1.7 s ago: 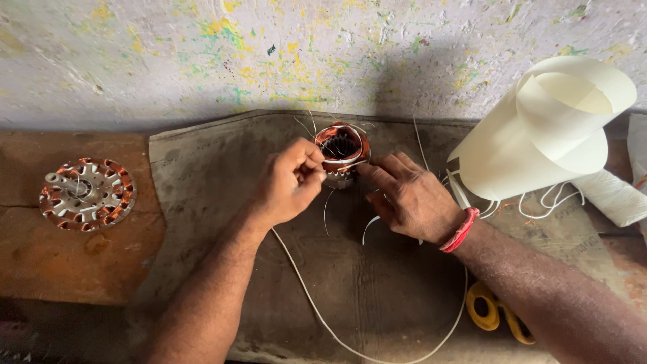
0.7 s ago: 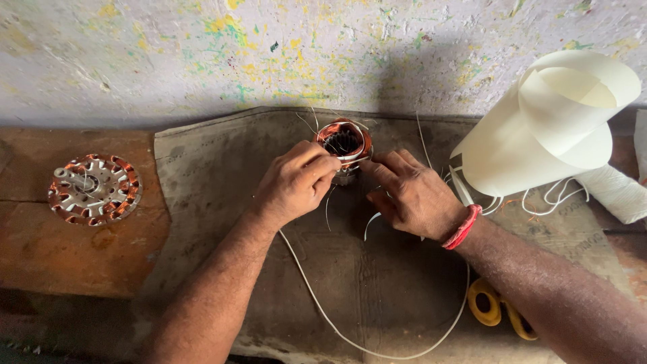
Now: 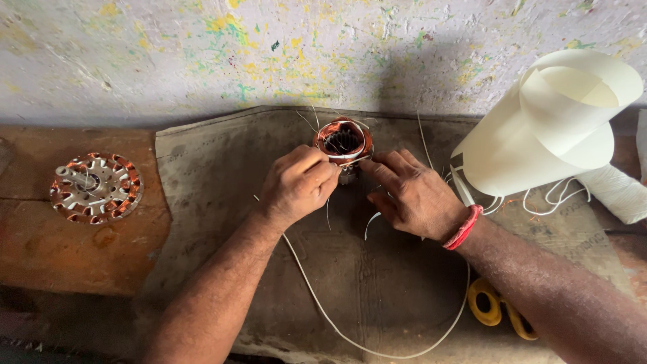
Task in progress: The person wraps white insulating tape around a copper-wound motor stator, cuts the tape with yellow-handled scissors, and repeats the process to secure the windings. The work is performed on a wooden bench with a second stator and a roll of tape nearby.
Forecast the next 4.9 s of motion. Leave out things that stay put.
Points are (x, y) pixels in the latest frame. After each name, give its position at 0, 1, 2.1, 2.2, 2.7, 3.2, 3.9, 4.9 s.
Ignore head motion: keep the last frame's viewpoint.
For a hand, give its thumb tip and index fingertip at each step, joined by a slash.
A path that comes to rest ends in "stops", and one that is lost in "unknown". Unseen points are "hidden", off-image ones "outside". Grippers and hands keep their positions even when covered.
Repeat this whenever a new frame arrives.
yellow-handled scissors: (486, 290) (486, 290) (486, 290) (486, 290) (486, 290) (486, 290) (496, 256) (410, 223)
long white insulating sleeve: (404, 357) (404, 357) (404, 357) (404, 357) (404, 357) (395, 344) (354, 324) (357, 284)
thin wire piece: (257, 198) (256, 197) (300, 182) (296, 201) (294, 196) stops
left hand: (337, 167)/(327, 174) (333, 163)/(316, 157) (297, 197)/(281, 202) (290, 225)/(272, 229) (275, 205)/(257, 208) (273, 205)/(264, 206) (365, 83)/(363, 69) (348, 102)/(343, 94)
right hand: (375, 201)/(363, 161) (374, 199)/(362, 161) (377, 201)/(375, 183) (380, 199)/(378, 179) (392, 197)/(391, 179) (391, 198)/(389, 180) (485, 297)/(499, 275) (460, 271)/(417, 209)

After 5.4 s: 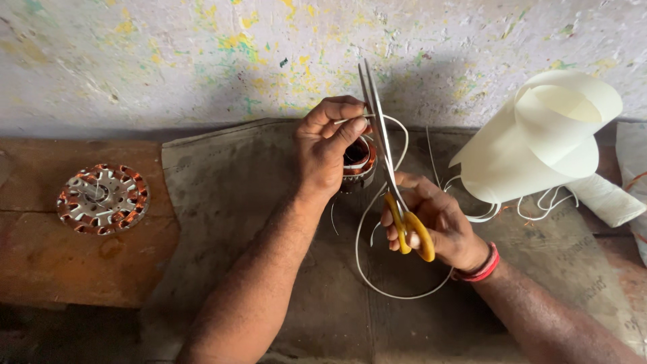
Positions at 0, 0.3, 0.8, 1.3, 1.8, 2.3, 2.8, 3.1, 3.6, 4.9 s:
yellow-handled scissors: (394, 188) (401, 189) (398, 191) (398, 193) (395, 196) (395, 202) (413, 194) (423, 185) (418, 193) (397, 179)
long white insulating sleeve: (374, 288) (375, 291) (375, 293) (385, 288) (389, 282) (386, 271) (382, 282) (385, 278) (383, 278) (390, 276)
short white sleeve piece: hidden hidden hidden hidden (334, 124) (294, 106) (316, 118) hidden hidden (279, 175)
left hand: (359, 122)/(355, 114) (367, 128)/(361, 110) (372, 131)/(368, 122) (365, 131)/(362, 124) (356, 126)/(354, 121) (317, 104)/(316, 94) (335, 123)/(334, 118) (259, 131)/(260, 134) (313, 127)/(306, 117) (377, 134)/(372, 127)
right hand: (408, 238)/(391, 177) (411, 239)/(395, 178) (411, 242)/(393, 182) (420, 243)/(391, 185) (416, 242)/(391, 193) (447, 236)/(382, 203) (430, 236)/(399, 201) (433, 228)/(409, 176) (430, 235)/(403, 182) (422, 237)/(396, 183)

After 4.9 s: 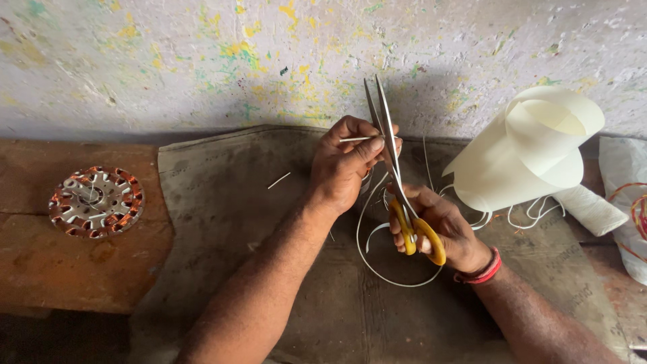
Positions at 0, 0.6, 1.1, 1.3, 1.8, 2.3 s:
yellow-handled scissors: (398, 186) (398, 186) (402, 189) (402, 190) (401, 191) (388, 208)
long white insulating sleeve: (389, 282) (396, 276) (398, 279) (398, 280) (399, 278) (387, 263)
short white sleeve piece: (357, 139) (360, 141) (358, 137) (359, 137) (355, 131) (297, 105)
left hand: (377, 142)/(372, 136) (380, 143)/(377, 138) (373, 144)/(375, 137) (373, 144)/(376, 138) (372, 139)/(377, 137) (319, 109)/(319, 102)
right hand: (420, 243)/(395, 191) (420, 246)/(393, 191) (433, 246)/(388, 190) (434, 245)/(388, 192) (428, 244)/(391, 197) (439, 254)/(377, 212)

